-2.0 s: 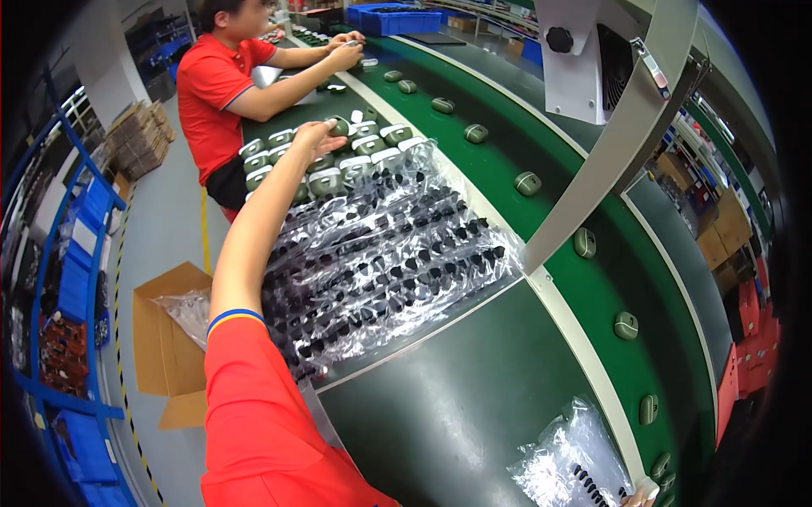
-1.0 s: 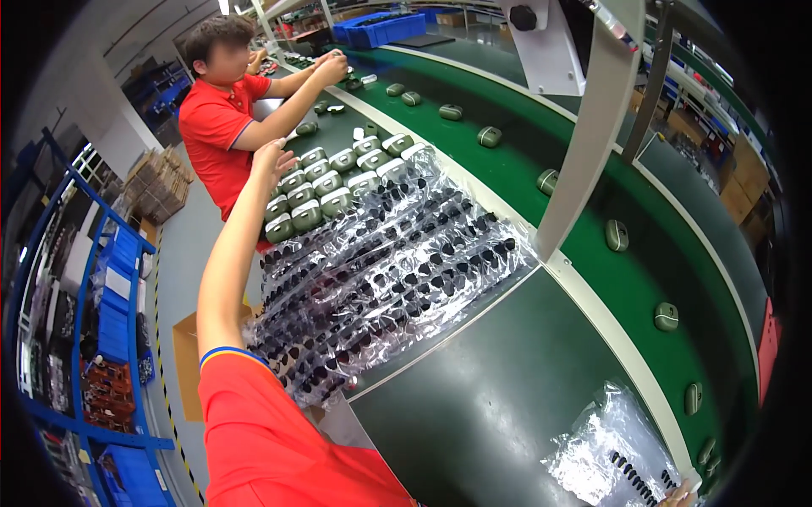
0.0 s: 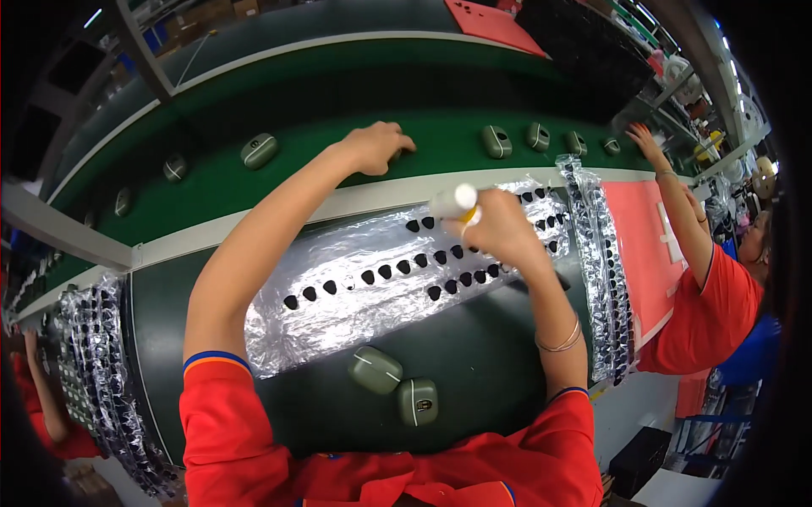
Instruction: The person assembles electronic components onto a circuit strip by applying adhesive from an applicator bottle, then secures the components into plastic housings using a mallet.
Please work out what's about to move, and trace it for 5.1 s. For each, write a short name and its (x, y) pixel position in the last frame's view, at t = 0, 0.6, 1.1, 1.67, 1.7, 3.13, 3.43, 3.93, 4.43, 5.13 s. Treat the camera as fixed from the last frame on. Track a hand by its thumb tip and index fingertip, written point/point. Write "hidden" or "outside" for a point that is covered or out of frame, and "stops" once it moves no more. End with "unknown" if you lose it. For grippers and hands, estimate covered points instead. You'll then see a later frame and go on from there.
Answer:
white bottle-headed applicator mallet: (454, 203) (415, 197) (439, 171) (448, 187) (427, 189) (440, 180) (433, 188) (430, 180) (447, 191) (451, 177)
olive green earbud case: (395, 148) (345, 158) (398, 197) (386, 188) (380, 187) (395, 199) (379, 199) (373, 182) (369, 133) (369, 133)
olive green earbud case: (175, 167) (175, 167) (175, 167) (175, 167) (175, 167) (175, 167) (175, 167) (175, 167) (275, 129) (405, 213)
left hand: (374, 165)/(412, 150) (335, 122)/(352, 138) (414, 227)/(410, 173) (411, 212)/(404, 171) (410, 213)/(404, 173) (419, 228)/(415, 180) (416, 225)/(413, 185) (401, 200)/(396, 161) (302, 133)/(272, 108) (414, 242)/(414, 185)
right hand: (451, 227)/(454, 209) (417, 221)/(427, 206) (421, 190)/(429, 163) (418, 213)/(431, 165) (415, 214)/(423, 171) (429, 203)/(432, 178) (420, 212)/(427, 183) (422, 204)/(425, 172) (450, 213)/(458, 198) (427, 205)/(429, 178)

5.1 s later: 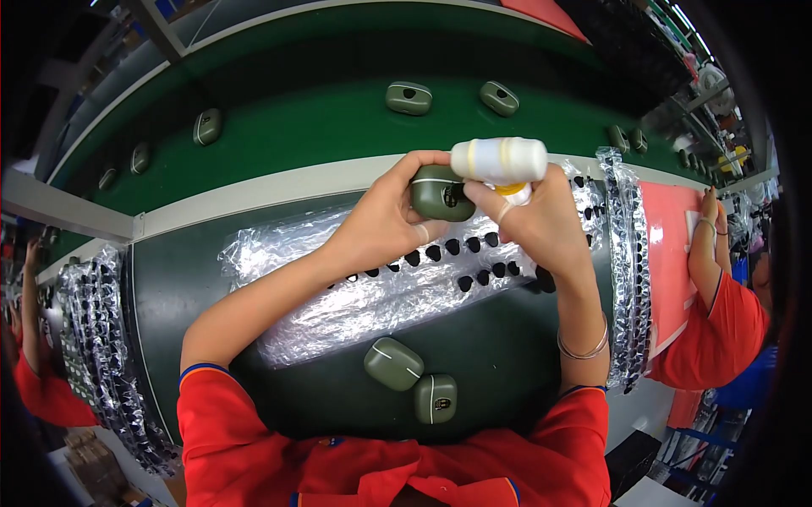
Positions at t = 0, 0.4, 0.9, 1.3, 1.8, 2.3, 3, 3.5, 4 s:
white bottle-headed applicator mallet: (500, 160) (485, 173) (468, 176) (512, 156) (509, 161) (518, 167) (497, 171) (486, 174) (447, 180)
olive green earbud case: (440, 193) (434, 190) (419, 178) (490, 112) stops
olive green earbud case: (207, 125) (207, 125) (207, 125) (207, 125) (309, 90) (424, 190) (429, 199) (431, 203) (398, 186)
left hand: (450, 228)/(454, 163) (456, 224)/(453, 167) (445, 205)/(443, 155) (308, 105)/(280, 79) (329, 115)/(325, 71) (432, 226)/(444, 165) (437, 235)/(451, 174) (451, 239)/(458, 178) (441, 214)/(440, 168)
right hand: (469, 188)/(474, 157) (461, 200)/(468, 161) (463, 199)/(465, 157) (500, 185)/(508, 166) (511, 185)/(514, 166) (485, 203)/(486, 172) (463, 205)/(472, 171) (457, 209)/(469, 168) (444, 208)/(447, 165)

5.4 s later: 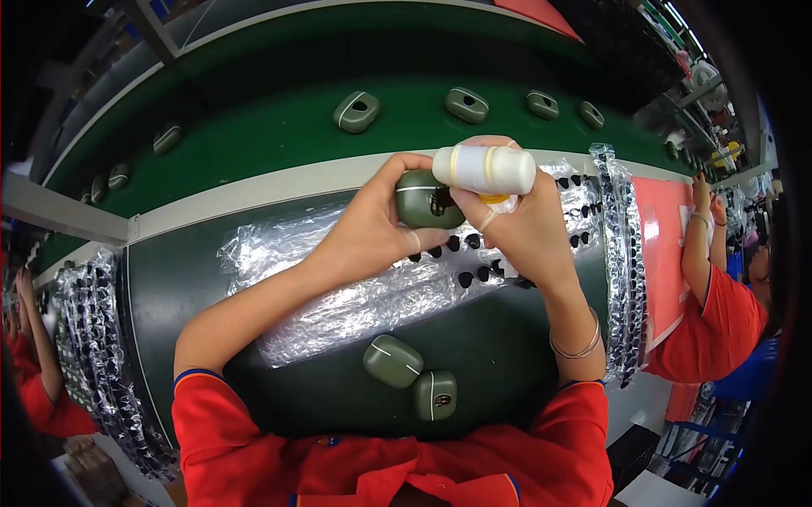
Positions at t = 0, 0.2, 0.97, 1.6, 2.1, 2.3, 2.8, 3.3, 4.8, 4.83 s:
white bottle-headed applicator mallet: (485, 170) (479, 181) (472, 173) (528, 140) (533, 134) (532, 136) (490, 164) (465, 185) (491, 133) (489, 130)
olive green earbud case: (428, 199) (425, 202) (412, 180) (308, 121) stops
olive green earbud case: (167, 138) (167, 138) (167, 138) (186, 134) (237, 141) (272, 158) (395, 202) (404, 200) hidden hidden
olive green earbud case: (119, 175) (119, 175) (119, 175) (119, 175) (119, 175) (119, 175) (119, 175) (119, 175) (245, 118) (256, 121)
left hand: (448, 236)/(439, 166) (451, 240)/(445, 172) (431, 205)/(424, 159) (226, 112)/(190, 102) (294, 100)/(264, 95) (343, 78)/(351, 107) (440, 236)/(436, 167) (444, 229)/(442, 170) (310, 116)/(296, 78) (325, 117)/(314, 77)
right hand: (455, 193)/(461, 156) (453, 206)/(459, 166) (462, 205)/(467, 161) (535, 163)/(538, 160) (517, 159)/(523, 146) (513, 163)/(518, 146) (462, 194)/(465, 164) (453, 207)/(466, 158) (484, 160)/(486, 140) (478, 159)/(482, 136)

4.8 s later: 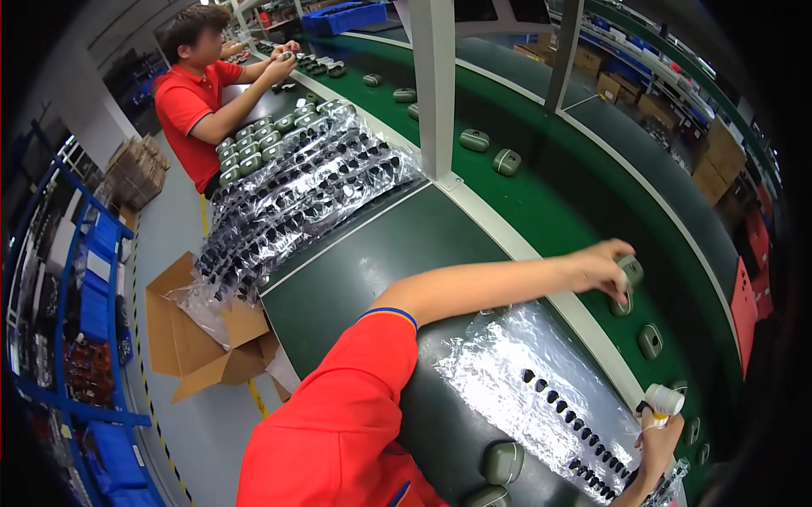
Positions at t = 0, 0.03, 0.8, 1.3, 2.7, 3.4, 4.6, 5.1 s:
white bottle-headed applicator mallet: (664, 401) (666, 398) (634, 405) (658, 408) (685, 433) (642, 410) (676, 461) (681, 413)
olive green earbud case: (628, 270) (635, 284) (633, 395) (642, 387) (660, 330) stops
olive green earbud case: (506, 161) (506, 161) (506, 161) (506, 161) (612, 265) (629, 397) (628, 296) (628, 296)
olive green earbud case: (473, 139) (473, 139) (473, 139) (473, 139) (473, 139) (473, 139) (561, 205) (621, 333)
left hand: (623, 291)/(630, 253) (631, 304)/(638, 267) (597, 421)/(630, 390) (615, 407)/(633, 381) (608, 288)/(620, 262) (611, 426)/(638, 391) (570, 220)/(576, 180) (642, 345)/(628, 324)
right hand: (646, 411)/(657, 401) (647, 408)/(658, 397) (620, 412)/(631, 398) (635, 410)/(668, 391) (669, 434)/(672, 431) (626, 411)/(638, 402) (664, 470)/(668, 469) (660, 412)/(667, 403)

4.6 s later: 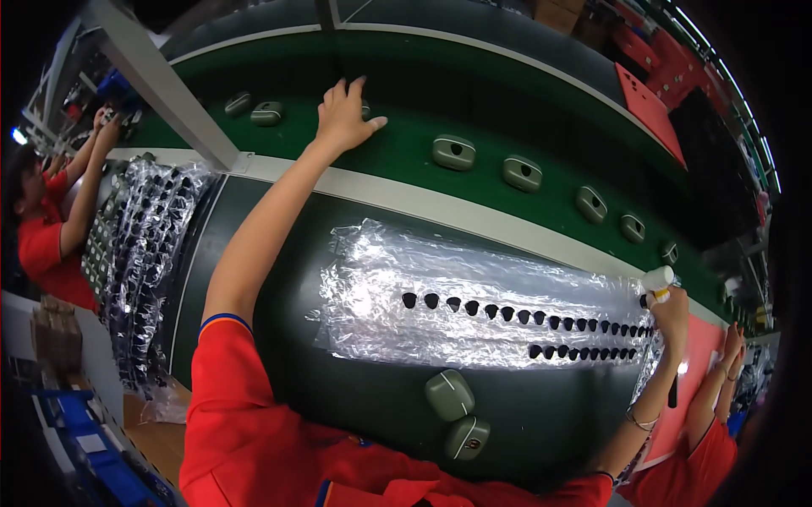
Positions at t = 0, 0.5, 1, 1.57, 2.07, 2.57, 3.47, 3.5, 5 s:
white bottle-headed applicator mallet: (657, 280) (626, 245) (569, 246) (581, 246) (638, 272) (673, 287) (580, 249) (576, 250) (661, 282)
olive green earbud case: (358, 112) (483, 202) (526, 254) (517, 246) (443, 165) (442, 142) stops
olive green earbud case: (266, 113) (266, 113) (266, 113) (266, 113) (266, 113) (266, 113) (540, 263) (541, 265) (479, 179)
left hand: (380, 119)/(365, 77) (525, 198)/(500, 182) (531, 291)/(537, 227) (531, 274)/(532, 225) (461, 181)/(454, 148) (366, 123)/(348, 91) (522, 297)/(540, 229) (522, 301)/(540, 231) (455, 242)/(466, 222)
right hand: (650, 294)/(654, 291) (597, 257)/(601, 241) (546, 264)/(556, 238) (552, 269)/(590, 222) (615, 283)/(626, 270) (661, 300)/(663, 300) (551, 263)/(563, 235) (546, 264)/(560, 235) (644, 297)/(649, 299)

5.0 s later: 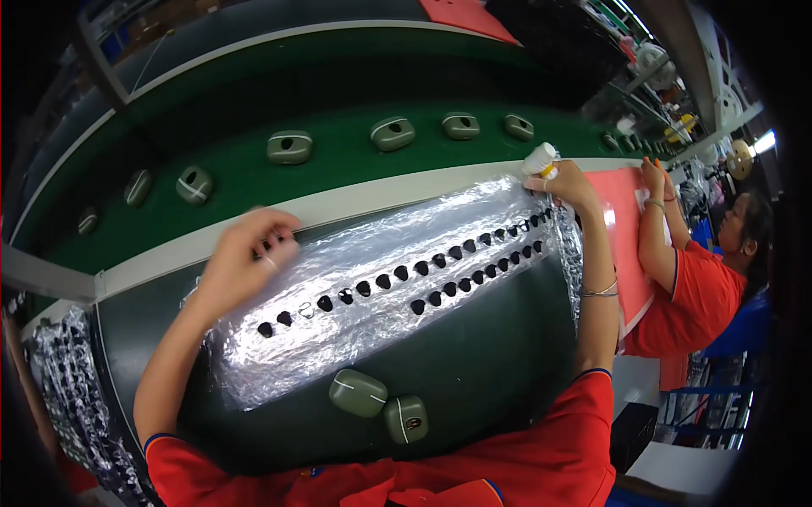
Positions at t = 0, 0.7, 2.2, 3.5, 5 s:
white bottle-headed applicator mallet: (540, 160) (490, 124) (296, 203) (277, 256) (346, 285)
olive green earbud case: (193, 185) (168, 168) (253, 256) (179, 217) (179, 217)
olive green earbud case: (358, 392) (358, 392) (358, 392) (358, 392) (303, 308)
left hand: (283, 249)/(284, 224) (184, 173)/(169, 148) (300, 261)/(284, 211) (275, 378)/(271, 358) (336, 334)/(317, 269)
right hand: (529, 184)/(537, 182) (469, 146)/(472, 139) (290, 244)/(298, 166) (291, 295)/(290, 274) (344, 314)/(338, 258)

